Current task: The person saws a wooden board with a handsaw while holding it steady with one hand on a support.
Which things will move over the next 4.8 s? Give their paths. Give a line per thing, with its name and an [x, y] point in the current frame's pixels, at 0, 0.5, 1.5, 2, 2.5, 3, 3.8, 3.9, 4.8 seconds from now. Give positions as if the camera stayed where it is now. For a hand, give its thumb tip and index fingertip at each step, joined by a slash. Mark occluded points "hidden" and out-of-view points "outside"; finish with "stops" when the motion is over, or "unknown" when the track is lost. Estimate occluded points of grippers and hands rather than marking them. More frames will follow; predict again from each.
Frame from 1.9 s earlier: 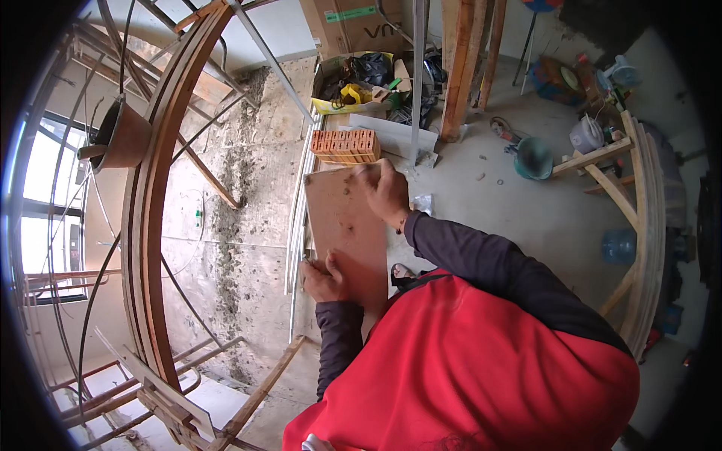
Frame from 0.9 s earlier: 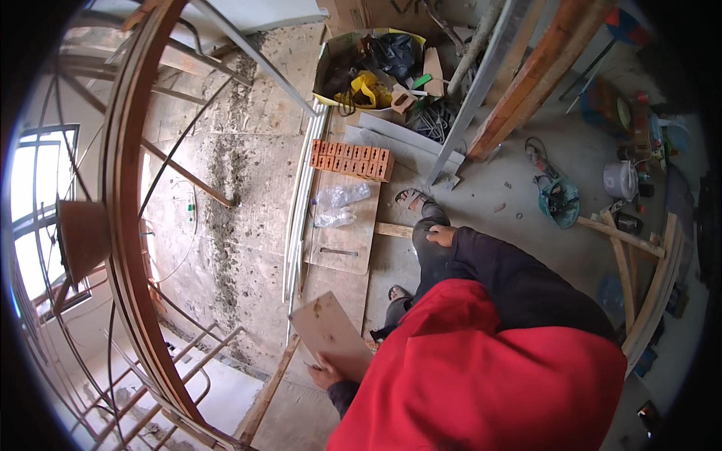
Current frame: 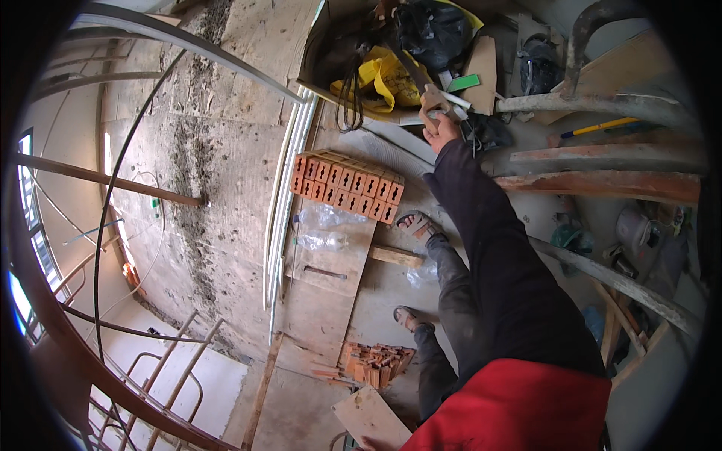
light wooden board: hidden hidden outside [512, 442] [508, 446] [508, 433] [515, 441] stops
handsaw with wooden handle: [420, 79] [447, 204] [377, 362] [388, 389] [395, 405] hidden hidden hidden hidden
small thin white stick: hidden hidden outside [533, 448] outside [533, 443] [562, 418] [565, 415] hidden
right hand: [439, 113]/[439, 117] [444, 237]/[451, 218] [396, 351]/[382, 347] [382, 365]/[375, 357] [388, 404]/[382, 394] [417, 428]/[414, 420] [433, 432]/[430, 427] stops

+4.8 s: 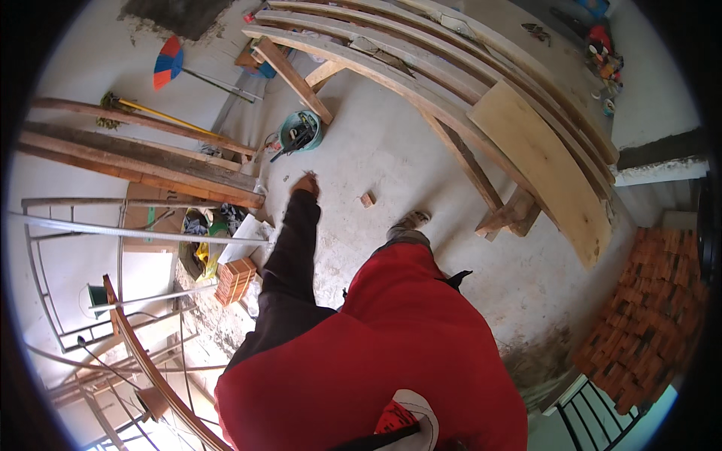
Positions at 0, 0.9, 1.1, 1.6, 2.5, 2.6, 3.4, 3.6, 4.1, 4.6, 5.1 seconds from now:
handsaw with wooden handle: hidden [479, 334] [523, 344] [567, 314] [566, 295] [565, 295] [567, 293] [559, 299] [570, 297] [570, 289] [574, 300]
left hand: [301, 169]/[306, 173] [451, 211]/[456, 200] [524, 248]/[546, 227] [585, 224]/[594, 193] [588, 213]/[590, 188] [588, 211]/[590, 187] [598, 205]/[589, 188] [593, 197]/[585, 183] [587, 191]/[585, 175] [601, 208]/[593, 185] [602, 214]/[597, 191]
right hand: [495, 324]/[486, 327] [476, 346]/[467, 346] [502, 353]/[489, 355] [517, 345]/[515, 347] [522, 331]/[541, 326] [520, 330]/[541, 325] [523, 329]/[545, 323] [524, 323]/[547, 318] [523, 322]/[550, 320] [525, 330]/[544, 324] [538, 338]/[556, 332]

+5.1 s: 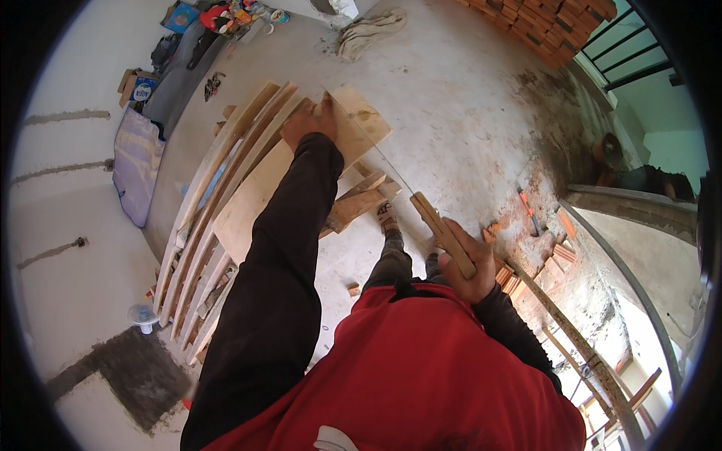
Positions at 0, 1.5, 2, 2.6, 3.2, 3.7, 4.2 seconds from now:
handsaw with wooden handle: [406, 187] [371, 143] [369, 131] [385, 162] [405, 187] [395, 169] [375, 142]
right hand: [441, 256]/[447, 217] [405, 201]/[408, 170] [404, 195]/[409, 165] [417, 223]/[424, 191] [442, 254]/[446, 215] [435, 230]/[434, 199] [409, 195]/[409, 165]

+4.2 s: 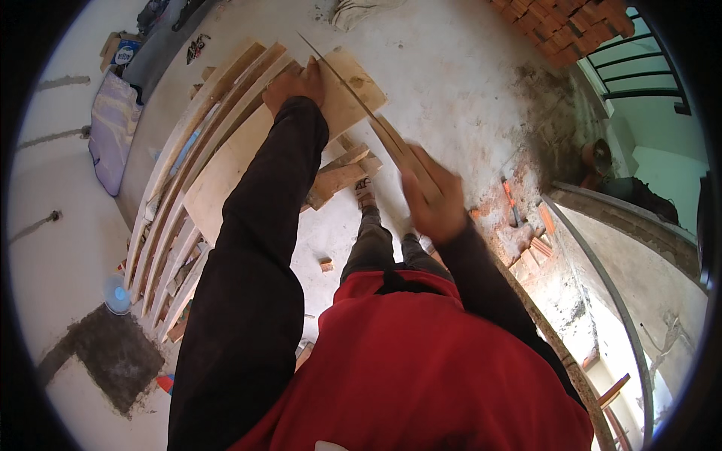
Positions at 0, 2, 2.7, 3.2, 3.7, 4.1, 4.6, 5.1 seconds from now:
handsaw with wooden handle: [372, 116] [388, 138] [397, 156] [379, 131] [370, 111] [372, 127] [369, 109] [363, 99]
right hand: [403, 178]/[406, 145] [425, 201]/[426, 169] [431, 214]/[428, 181] [417, 192]/[416, 162] [408, 174]/[407, 142] [411, 190]/[414, 159] [404, 173]/[409, 143] [392, 164]/[396, 135]

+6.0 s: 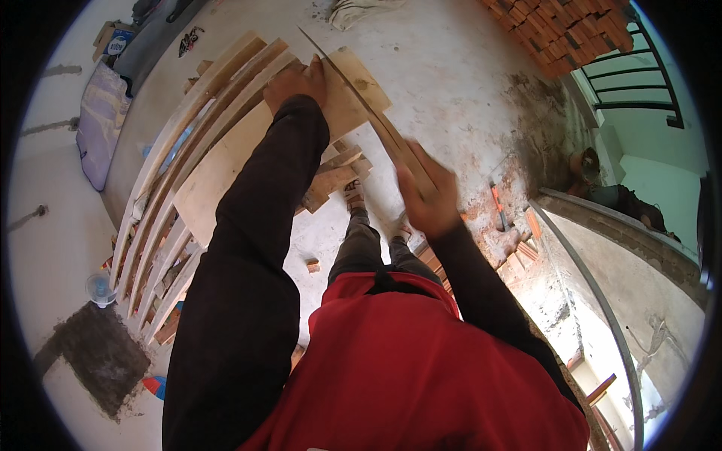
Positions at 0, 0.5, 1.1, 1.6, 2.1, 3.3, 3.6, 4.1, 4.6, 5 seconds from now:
handsaw with wooden handle: [369, 109] [363, 97] [378, 134] [397, 159] [405, 174] [368, 106] [397, 164] [389, 151] [378, 135] [407, 173]
right hand: [400, 175]/[404, 145] [400, 166]/[403, 140] [419, 211]/[423, 179] [432, 228]/[435, 193] [431, 238]/[437, 201] [397, 170]/[402, 139] [427, 227]/[428, 193] [421, 210]/[422, 179] [411, 197]/[414, 165] [439, 238]/[439, 204]

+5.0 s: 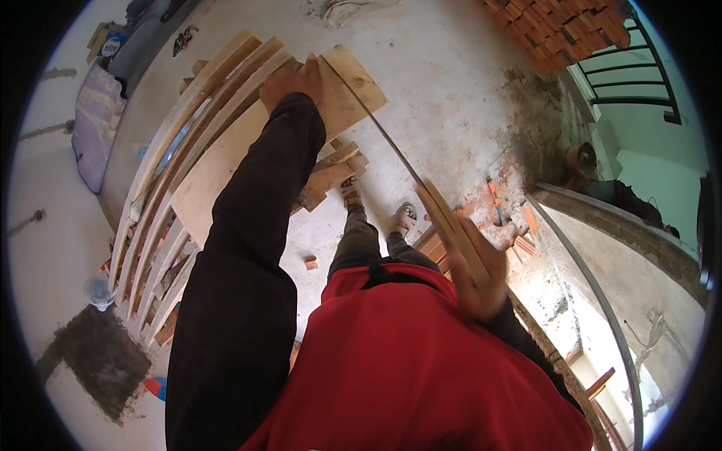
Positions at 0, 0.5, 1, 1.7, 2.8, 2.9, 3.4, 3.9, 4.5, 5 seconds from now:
light wooden board: [263, 130] [265, 123] [266, 122] [266, 121] [263, 125] [268, 118] [272, 112] [273, 114] [264, 121] [264, 121]
handsaw with wooden handle: [412, 173] [399, 156] [389, 137] [404, 160] [415, 178] [384, 115] [380, 111] [378, 108] [400, 152] [405, 160]
right hand: [442, 239]/[443, 205] [427, 220]/[431, 186] [418, 204]/[420, 174] [438, 234]/[438, 202] [441, 243]/[447, 206] [415, 186]/[421, 155] [404, 177]/[411, 151] [400, 167]/[402, 146] [434, 225]/[439, 189] [435, 232]/[441, 199]

